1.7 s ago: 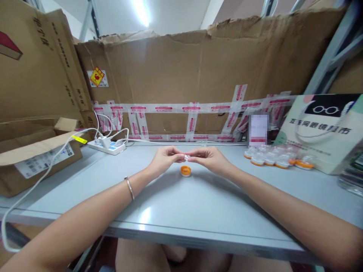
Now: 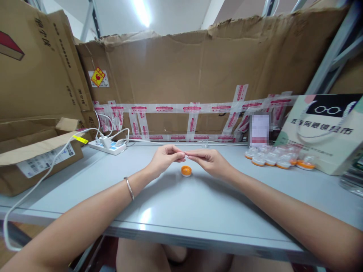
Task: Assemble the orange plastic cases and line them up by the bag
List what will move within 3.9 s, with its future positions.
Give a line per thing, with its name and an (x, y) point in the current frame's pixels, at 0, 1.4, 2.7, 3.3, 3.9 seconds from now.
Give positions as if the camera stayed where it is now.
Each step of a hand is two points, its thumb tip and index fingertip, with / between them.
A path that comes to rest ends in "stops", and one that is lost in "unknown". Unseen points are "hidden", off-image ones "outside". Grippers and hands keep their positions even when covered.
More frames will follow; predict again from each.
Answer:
right hand: (189, 158)/(181, 156) (187, 156)/(189, 151) (193, 159)/(192, 155) (194, 153)/(189, 147) (195, 150)/(202, 148)

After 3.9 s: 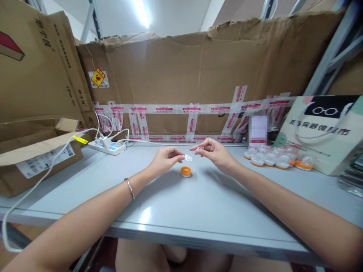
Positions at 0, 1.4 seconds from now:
right hand: (195, 150)/(202, 148) (189, 157)/(192, 158)

